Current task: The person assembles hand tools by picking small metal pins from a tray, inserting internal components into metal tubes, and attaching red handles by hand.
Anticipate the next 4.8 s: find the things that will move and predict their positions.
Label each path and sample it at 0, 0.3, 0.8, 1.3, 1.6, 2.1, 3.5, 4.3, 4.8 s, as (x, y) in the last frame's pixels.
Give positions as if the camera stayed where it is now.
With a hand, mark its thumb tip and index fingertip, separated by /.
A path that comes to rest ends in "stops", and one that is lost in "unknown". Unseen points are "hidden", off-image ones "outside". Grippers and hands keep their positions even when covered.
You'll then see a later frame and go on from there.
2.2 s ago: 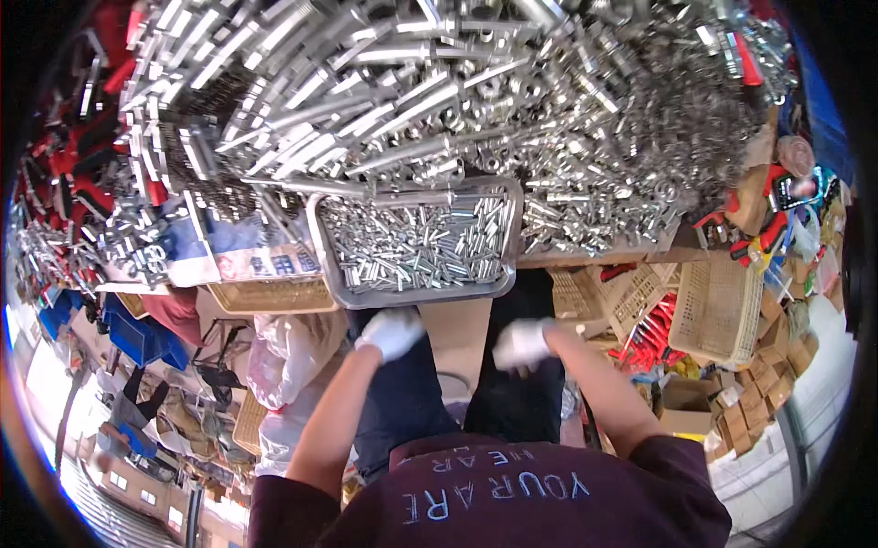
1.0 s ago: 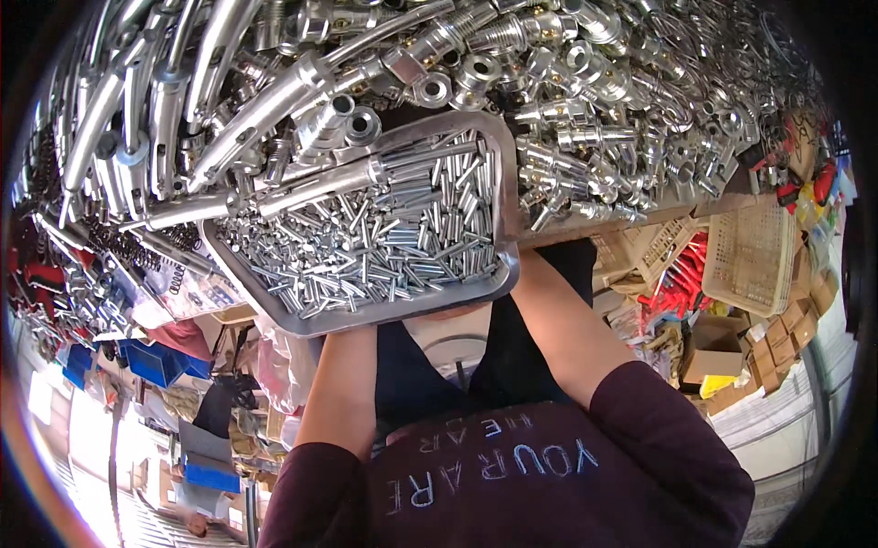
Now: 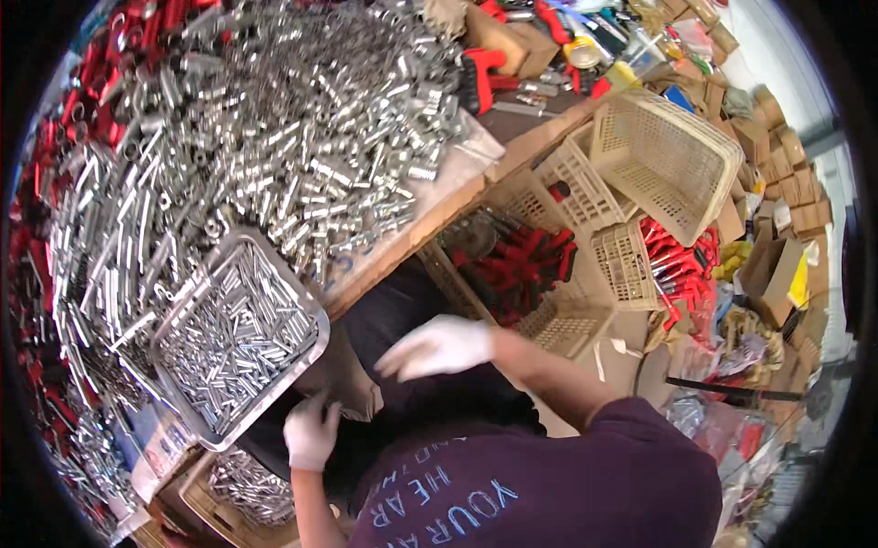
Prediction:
metal stand with round base: (475, 237) (473, 230) (533, 238) (618, 252) (415, 365) hidden hidden hidden hidden
left hand: (333, 405)/(326, 398) (208, 476)/(208, 469) (239, 436)/(225, 440) (253, 435)/(231, 426) (253, 435)/(247, 437) (253, 444)/(249, 446) (239, 435)/(225, 435) (245, 417)/(227, 420) (254, 435)/(251, 439)
right hand: (409, 373)/(385, 364) (493, 228)/(489, 229) (483, 225)/(488, 230) (660, 226)/(645, 228) (466, 318)/(454, 331) (344, 346)/(344, 332) (458, 277)/(478, 266) (513, 253)/(505, 260) unknown

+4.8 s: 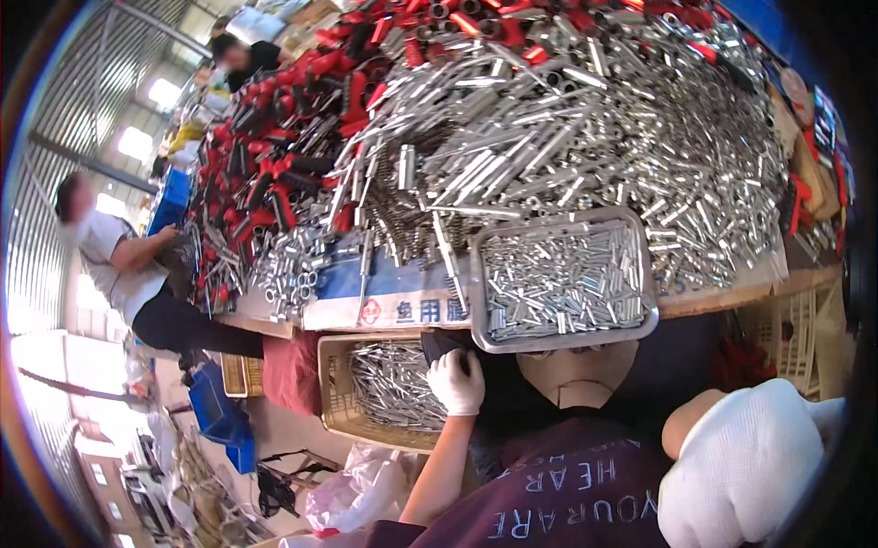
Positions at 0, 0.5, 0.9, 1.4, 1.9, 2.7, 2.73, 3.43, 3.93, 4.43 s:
steel tube tool body: (446, 249) (446, 249) (442, 250) (422, 201) (612, 241) (566, 259) (566, 259) (583, 253) (625, 315) (610, 326)
red metal sleeve: hidden hidden hidden hidden hidden hidden hidden (518, 219) (513, 260) (513, 260)
silver metal sleeve: hidden hidden hidden hidden hidden (526, 35) (523, 27) (521, 291) (594, 335) (601, 338)
left hand: (469, 354)/(464, 355) (467, 351)/(462, 351) (460, 278)/(447, 277) (450, 214)/(434, 218) (599, 223)/(619, 197) (518, 37)/(506, 27) (517, 33)/(507, 21) (530, 299)/(520, 270) (611, 347)/(612, 323) (613, 339)/(602, 323)

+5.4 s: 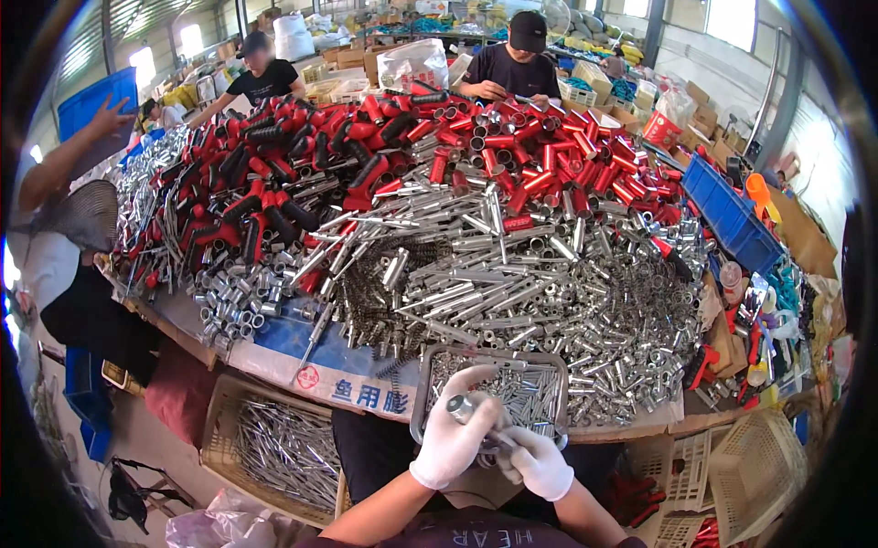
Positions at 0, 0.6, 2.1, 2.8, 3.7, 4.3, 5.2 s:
steel tube tool body: (491, 430) (428, 249) (456, 223) (525, 377) (535, 429) stops
threaded metal nozzle fitting: hidden hidden hidden hidden (590, 412) (569, 419) (570, 413)
left hand: (500, 400)/(493, 369) (430, 264)/(423, 253) (472, 235)/(461, 243) (518, 405)/(533, 416) (534, 433)/(534, 423) (538, 443)/(537, 421) (543, 438)/(536, 425)
right hand: (507, 444)/(496, 450) (527, 399)/(512, 403) (522, 405)/(515, 404) (575, 397)/(550, 377) (604, 403)/(600, 396) (592, 410)/(586, 398) (567, 432)/(567, 399)

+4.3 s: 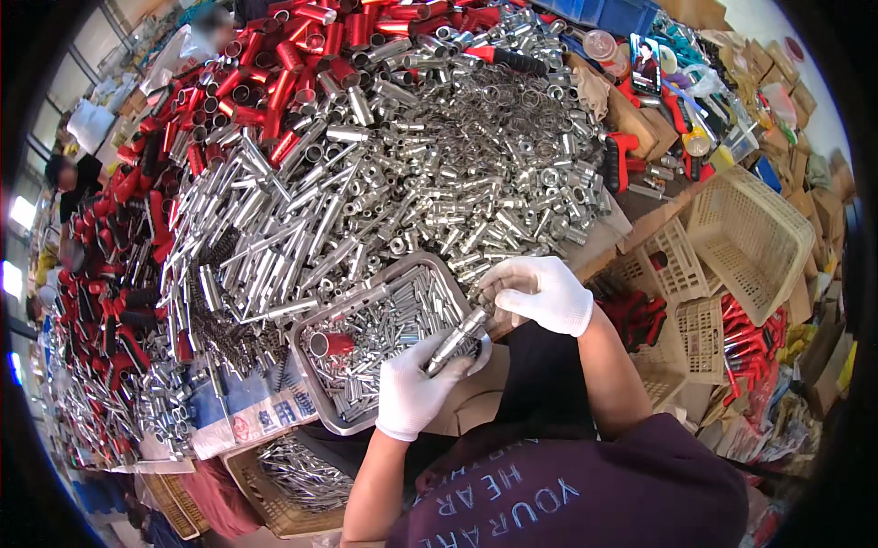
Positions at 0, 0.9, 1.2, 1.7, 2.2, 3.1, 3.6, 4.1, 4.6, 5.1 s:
steel tube tool body: (449, 349) (449, 344) (451, 349) (453, 356) (456, 359) (449, 362) (411, 347) (405, 346) (403, 348) (413, 347)
threaded metal nozzle fitting: (476, 321) (472, 314) (479, 318) (486, 330) (493, 333) (482, 331) hidden hidden hidden hidden
left hand: (462, 362)/(448, 336) (461, 356)/(447, 343) (452, 361)/(448, 345) (452, 367)/(449, 347) (455, 369)/(452, 352) (450, 378)/(439, 342) (414, 360)/(406, 349) (411, 361)/(399, 350) (409, 361)/(395, 350) (415, 360)/(404, 346)
right hand: (497, 296)/(482, 283) (482, 337)/(458, 300) (481, 325)/(468, 309) (499, 335)/(486, 309) (516, 331)/(503, 315) (530, 287)/(523, 270) (715, 217)/(708, 215) (677, 256)/(666, 254) (701, 242)/(691, 239) (662, 128)/(667, 130)

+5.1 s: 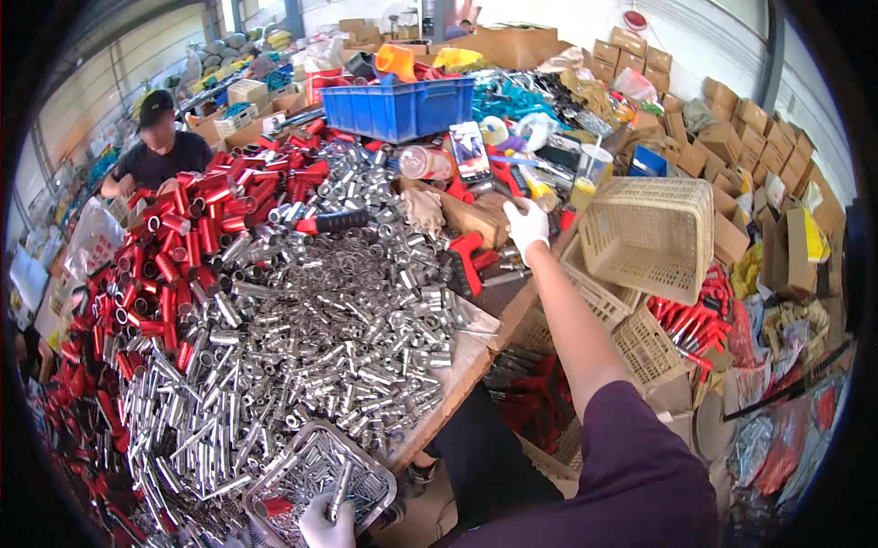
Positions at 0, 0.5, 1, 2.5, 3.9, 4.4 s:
steel tube tool body: (340, 493) (347, 491) (336, 485) (340, 483) (324, 519) (125, 498)
left hand: (344, 503)/(334, 494) (355, 498)/(342, 487) (343, 495)/(336, 489) (347, 491)/(343, 489) (330, 538)/(312, 521) (132, 499)/(138, 508)
right hand: (504, 203)/(512, 200) (428, 267)/(429, 240) (355, 453)/(343, 423) (268, 298)/(259, 254) (352, 505)/(337, 484) (352, 481)/(345, 475)

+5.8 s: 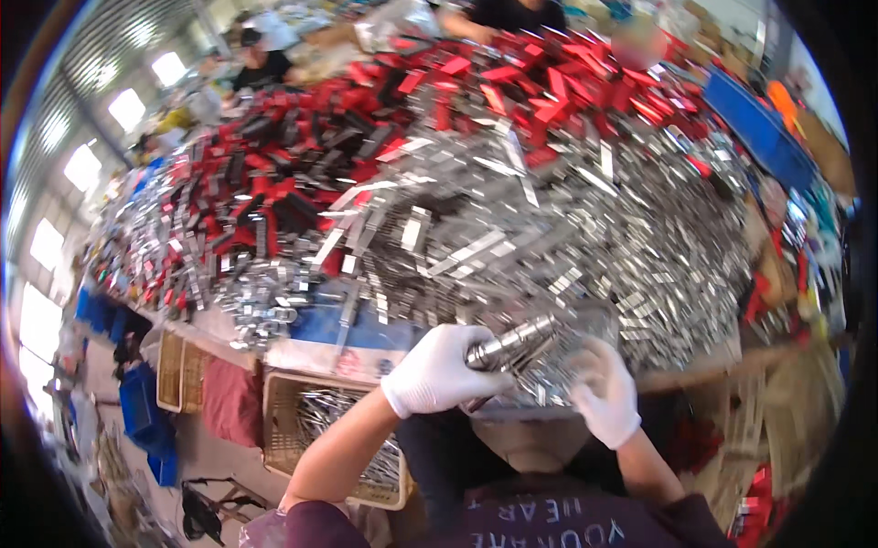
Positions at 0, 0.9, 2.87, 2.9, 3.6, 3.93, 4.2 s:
steel tube tool body: (508, 344) (638, 394) (554, 426) (549, 423) (532, 390) (532, 389) (539, 385)
slim metal plunger rod: (508, 375) (568, 417) (540, 443) (533, 439) (515, 410) (518, 409) hidden
left hand: (508, 381)/(497, 364) (543, 426)/(547, 439) (551, 446)/(538, 427) (542, 442)/(531, 426) (528, 409)/(511, 399) (525, 413)/(513, 395) (537, 407)/(523, 395)
right hand: (568, 387)/(582, 345) (658, 396)/(657, 382) (577, 410)/(572, 401) (577, 406)/(573, 392) (555, 399)/(552, 383) (549, 401)/(547, 395) (546, 401)/(546, 395)

